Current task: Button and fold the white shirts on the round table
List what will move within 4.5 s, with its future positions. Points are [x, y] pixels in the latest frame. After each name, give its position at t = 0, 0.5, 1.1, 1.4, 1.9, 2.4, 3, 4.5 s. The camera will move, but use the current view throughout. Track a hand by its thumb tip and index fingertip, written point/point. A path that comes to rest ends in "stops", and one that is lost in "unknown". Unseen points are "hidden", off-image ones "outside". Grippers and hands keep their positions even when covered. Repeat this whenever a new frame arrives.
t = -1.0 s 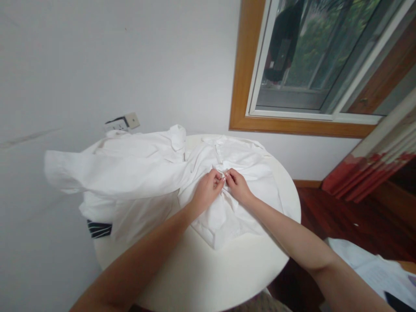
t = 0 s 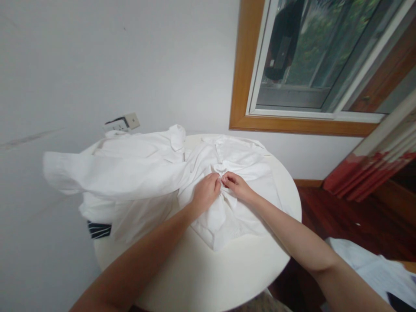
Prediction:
left hand: [217, 181]/[219, 184] [218, 182]/[220, 186] [220, 185]/[222, 187] [224, 185]/[223, 187] [220, 182]/[222, 183] [222, 184]/[223, 186] stops

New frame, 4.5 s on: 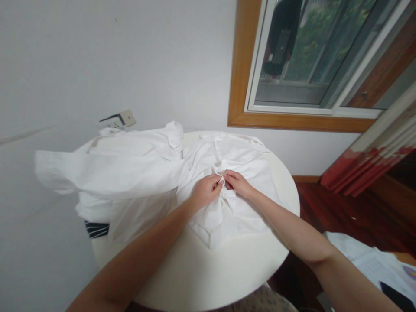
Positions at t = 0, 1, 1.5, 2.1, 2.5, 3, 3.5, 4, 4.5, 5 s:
right hand: [223, 175]/[225, 182] [223, 179]/[226, 184] [223, 184]/[224, 183] [223, 184]/[224, 184] [223, 185]/[224, 183] [225, 187]/[225, 185] [224, 185]/[223, 186] [226, 184]/[225, 187] [223, 183]/[224, 186] [225, 178]/[228, 183]

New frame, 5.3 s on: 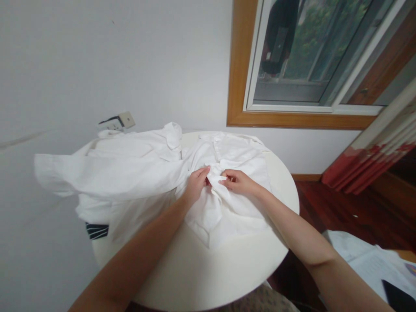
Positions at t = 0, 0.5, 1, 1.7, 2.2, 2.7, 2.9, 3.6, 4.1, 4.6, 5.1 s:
white long-sleeved button-up shirt: [218, 176] [224, 175] [225, 180] [230, 181] [231, 185] [232, 185] [231, 185] [233, 190] [232, 192] [232, 195] [231, 196]
left hand: [210, 167]/[212, 174] [228, 190]/[227, 184] [227, 213]/[222, 187] [201, 187]/[205, 188] [218, 191]/[219, 193] [225, 187]/[225, 174] [226, 188]/[227, 179] [229, 195]/[230, 181] [227, 198]/[230, 184] [226, 193]/[228, 190] [222, 174]/[215, 164]
right hand: [220, 182]/[224, 183] [240, 155]/[236, 168] [241, 183]/[242, 175] [264, 174]/[258, 172] [255, 174]/[251, 174] [237, 186]/[238, 186] [239, 184]/[237, 186] [254, 223]/[246, 211] [254, 201]/[247, 203] [239, 175]/[235, 176] [227, 173]/[229, 164]

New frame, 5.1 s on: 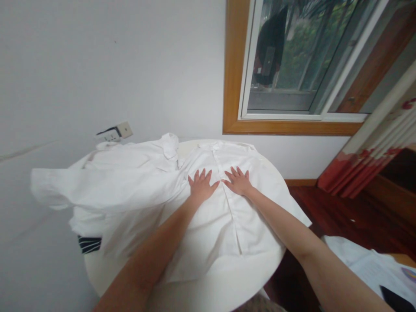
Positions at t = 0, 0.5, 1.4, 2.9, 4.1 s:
white long-sleeved button-up shirt: [228, 204] [228, 215] [230, 219] stops
left hand: [219, 182]/[212, 172] [215, 180]/[213, 177] [215, 176]/[213, 170] [208, 173]/[202, 166] [213, 172]/[212, 166]
right hand: [224, 181]/[225, 172] [227, 183]/[229, 180] [233, 185]/[235, 177] [230, 161]/[230, 158] [240, 170]/[243, 165]

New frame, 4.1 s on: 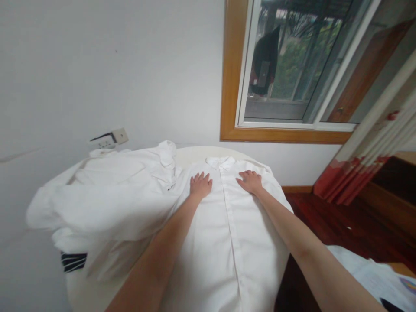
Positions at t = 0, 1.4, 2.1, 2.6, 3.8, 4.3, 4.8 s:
white long-sleeved button-up shirt: [229, 229] [230, 229] [225, 234] [225, 231] [228, 234] [228, 239] [226, 235]
left hand: [211, 180]/[209, 174] [212, 179]/[209, 173] [168, 185]/[158, 181] [157, 166]/[149, 169] [226, 215]/[219, 209] [248, 208]/[250, 215] [193, 175]/[201, 174]
right hand: [238, 178]/[241, 173] [223, 183]/[226, 176] [228, 184]/[226, 178] [228, 184]/[226, 178] [229, 188]/[232, 191] [234, 184]/[237, 191] [249, 202]/[254, 200]

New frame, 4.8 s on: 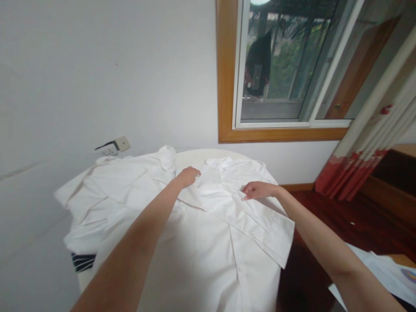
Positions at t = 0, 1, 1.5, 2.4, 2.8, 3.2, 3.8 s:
left hand: [192, 178]/[200, 176] [187, 164]/[190, 163] [197, 183]/[196, 179] [197, 181]/[192, 174] stops
right hand: [246, 199]/[251, 198] [252, 200]/[254, 202] [254, 201]/[259, 204] [268, 200]/[271, 205] [264, 196]/[262, 192] [221, 205]/[215, 194] [212, 211]/[207, 199]

